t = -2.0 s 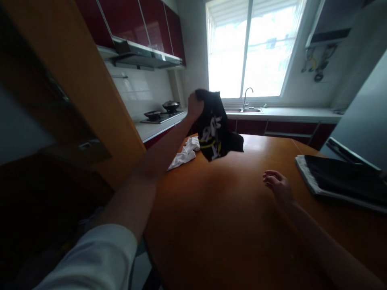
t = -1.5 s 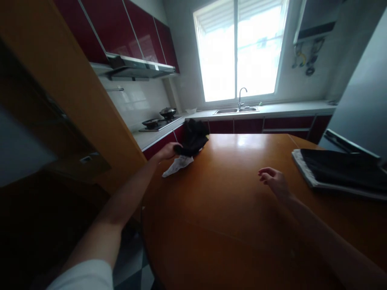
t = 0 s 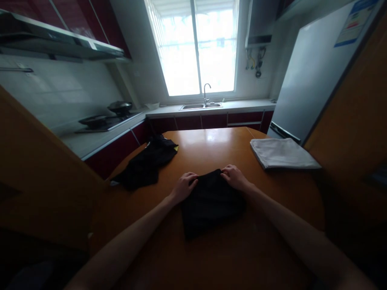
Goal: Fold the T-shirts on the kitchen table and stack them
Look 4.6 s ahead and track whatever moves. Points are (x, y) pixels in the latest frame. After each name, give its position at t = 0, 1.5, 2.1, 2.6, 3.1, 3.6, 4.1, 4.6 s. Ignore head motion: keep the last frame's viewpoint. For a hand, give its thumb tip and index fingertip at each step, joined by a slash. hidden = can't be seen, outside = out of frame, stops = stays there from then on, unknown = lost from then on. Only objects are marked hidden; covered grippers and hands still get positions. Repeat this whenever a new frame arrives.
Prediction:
black T-shirt: (211, 201) (191, 186) (224, 214) (217, 185) (196, 167) (153, 106) (149, 155) (147, 155)
left hand: (198, 179)/(200, 176) (175, 169)/(178, 170) (204, 206)/(213, 207) (179, 186)/(193, 177) (171, 121)/(174, 123) (133, 88)/(135, 81) (149, 181)/(143, 171) (152, 168)/(147, 163)
right hand: (222, 172)/(221, 171) (212, 206)/(213, 208) (210, 191)/(209, 186) (258, 155)/(258, 155) (250, 156)/(250, 155) (243, 159)/(242, 159) (234, 165)/(233, 164) (239, 161)/(236, 160)

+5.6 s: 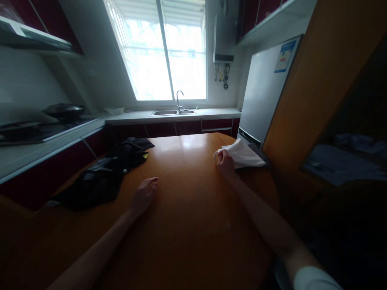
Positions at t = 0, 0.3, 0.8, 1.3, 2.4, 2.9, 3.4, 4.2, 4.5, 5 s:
white T-shirt: (241, 155) (183, 189) (179, 198) (178, 198) (168, 212) (99, 97) (100, 165) (97, 168) stops
gray T-shirt with lettering: (261, 155) (261, 155) (261, 155) (261, 155) (261, 155) (261, 155) (261, 155) (243, 158) (195, 194) (184, 204)
left hand: (156, 184)/(158, 179) (152, 182)/(155, 179) (161, 195)/(159, 189) (171, 216)/(181, 216) (168, 222)/(177, 201) (105, 73)/(100, 72) (104, 156)/(101, 152) (164, 187)/(166, 185) (162, 182)/(163, 177) (169, 190)/(171, 182)
right hand: (219, 154)/(216, 156) (175, 211)/(174, 212) (201, 180)/(200, 180) (198, 181)/(187, 172) (177, 207)/(171, 198) (205, 171)/(204, 170) (197, 179)/(197, 180) (230, 165)/(230, 164) (189, 191)/(187, 191) (205, 177)/(205, 177)

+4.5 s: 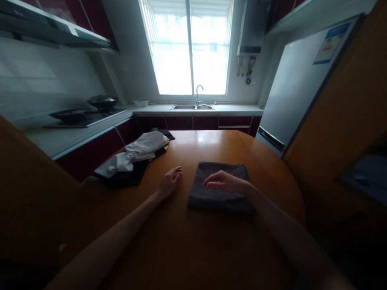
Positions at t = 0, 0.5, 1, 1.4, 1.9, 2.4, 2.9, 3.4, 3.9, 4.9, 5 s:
gray T-shirt with lettering: (220, 188) (205, 197) (206, 195) (216, 145) (214, 160) (183, 143) (146, 120) (142, 150) (142, 143) (143, 148) (143, 148)
left hand: (181, 173)/(182, 167) (187, 181)/(189, 173) (187, 185)/(192, 180) (202, 120)/(197, 121) (185, 153)/(184, 151) (165, 100)/(172, 104) (138, 128)/(138, 127) (146, 168)/(144, 162) (154, 158)/(147, 151) (198, 173)/(198, 166) unknown
right hand: (207, 184)/(205, 185) (223, 173)/(222, 174) (203, 215)/(197, 218) (252, 122)/(254, 120) (255, 152)/(254, 149) (238, 155)/(238, 157) (225, 171)/(225, 172) (221, 176)/(220, 178) (218, 174)/(216, 171) (208, 171)/(210, 164) (208, 171)/(210, 165)

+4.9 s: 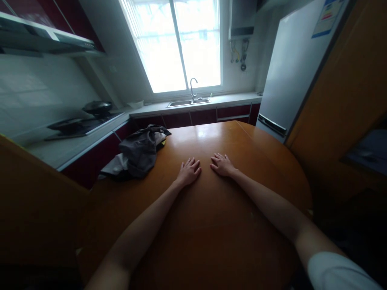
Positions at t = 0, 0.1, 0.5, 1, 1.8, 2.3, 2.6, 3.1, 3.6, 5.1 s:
gray T-shirt with lettering: (143, 150) (143, 150) (143, 150) (143, 150) (144, 148) (144, 145) (145, 144) (166, 158) (171, 155) (208, 154)
right hand: (210, 166)/(211, 158) (210, 166)/(211, 159) (210, 166)/(211, 159) (210, 166)/(211, 159) (210, 166)/(211, 159) (211, 166)/(211, 159) (210, 166)/(211, 159) (211, 164)/(210, 156) (204, 170)/(201, 171) (229, 147)/(234, 141)

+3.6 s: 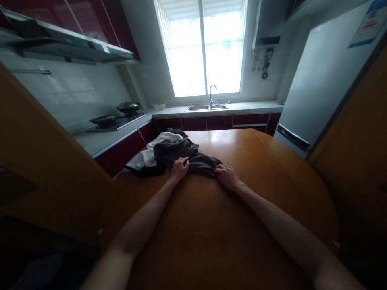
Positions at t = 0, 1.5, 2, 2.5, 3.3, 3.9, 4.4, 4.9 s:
gray T-shirt with lettering: (186, 155) (221, 158) (226, 161) (229, 169) (233, 184) (230, 96) (225, 150) (225, 153)
left hand: (188, 161)/(189, 158) (202, 167)/(204, 167) (200, 167)/(202, 163) (177, 160)/(182, 160) (177, 194)/(179, 195) (187, 85)/(182, 86) (186, 164)/(189, 160) (183, 168)/(188, 166)
right hand: (216, 174)/(213, 174) (243, 154)/(249, 148) (257, 153)/(265, 149) (291, 160)/(280, 151) (293, 198)/(282, 190) (293, 62)/(293, 62) (268, 165)/(259, 164) (267, 176)/(261, 177)

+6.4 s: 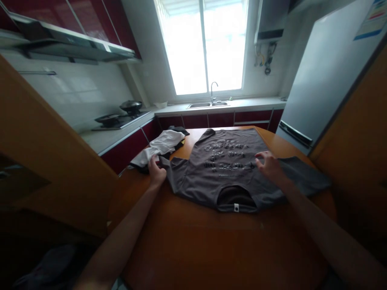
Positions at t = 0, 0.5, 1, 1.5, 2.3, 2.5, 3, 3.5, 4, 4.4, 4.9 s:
gray T-shirt with lettering: (229, 167) (228, 168) (229, 167) (229, 184) (228, 182) (228, 183) (228, 182) (228, 178) (229, 176) (228, 172) (228, 172)
left hand: (163, 167)/(157, 155) (198, 180)/(202, 175) (212, 194)/(218, 186) (206, 224)/(216, 205) (204, 144)/(204, 140) (200, 143)/(197, 141) (201, 138)/(197, 137) (206, 140)/(202, 137) (208, 136)/(204, 133) (220, 144)/(217, 140) (223, 144)/(221, 138)
right hand: (258, 160)/(256, 158) (246, 176)/(239, 173) (252, 194)/(247, 183) (255, 219)/(248, 199) (256, 166)/(252, 162) (253, 150)/(251, 148) (249, 142)/(253, 140) (252, 139)/(256, 138) (249, 133)/(254, 131) (236, 142)/(239, 138) (235, 142)/(237, 137)

